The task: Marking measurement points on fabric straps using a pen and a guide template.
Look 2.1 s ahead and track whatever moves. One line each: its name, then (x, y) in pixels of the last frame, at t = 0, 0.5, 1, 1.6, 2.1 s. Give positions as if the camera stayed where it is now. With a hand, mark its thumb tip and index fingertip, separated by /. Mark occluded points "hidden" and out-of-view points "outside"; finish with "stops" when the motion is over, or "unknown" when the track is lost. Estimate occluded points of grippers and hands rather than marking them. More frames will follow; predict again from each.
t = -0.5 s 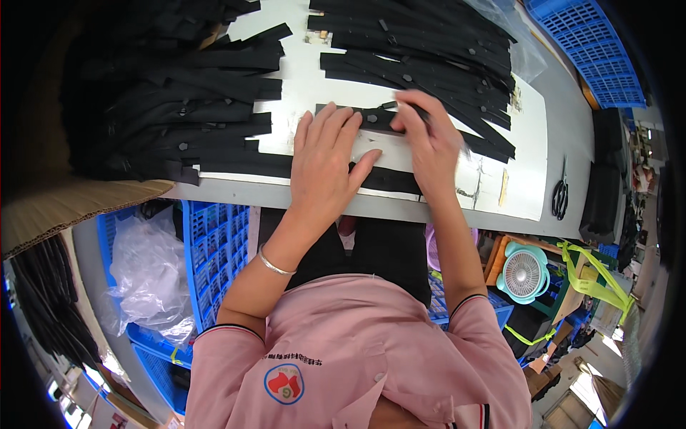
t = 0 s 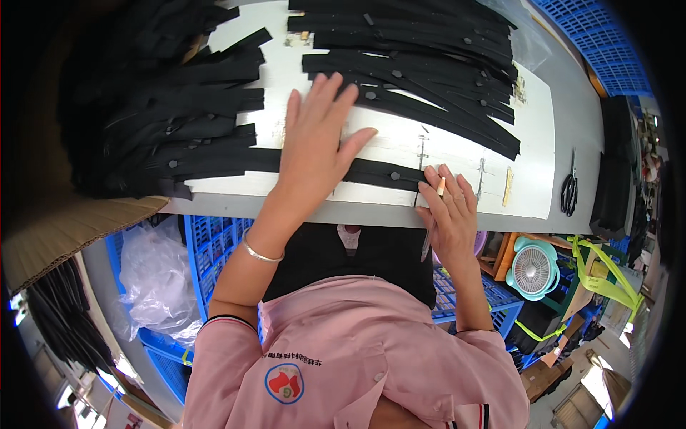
black fabric zipper strap: (348, 169) (362, 169) (406, 167) (401, 158) (408, 162)
marking pen: (436, 204) (477, 211) (505, 215) (459, 195) (389, 138)
left hand: (364, 132)/(349, 90) (352, 199)/(349, 157) (343, 206)/(330, 159) (350, 195)/(333, 152) (355, 196)/(329, 150)
right hand: (422, 206)/(423, 187) (455, 209)/(468, 192) (489, 205)/(500, 194) (419, 170)/(416, 157) (350, 139)/(353, 138)

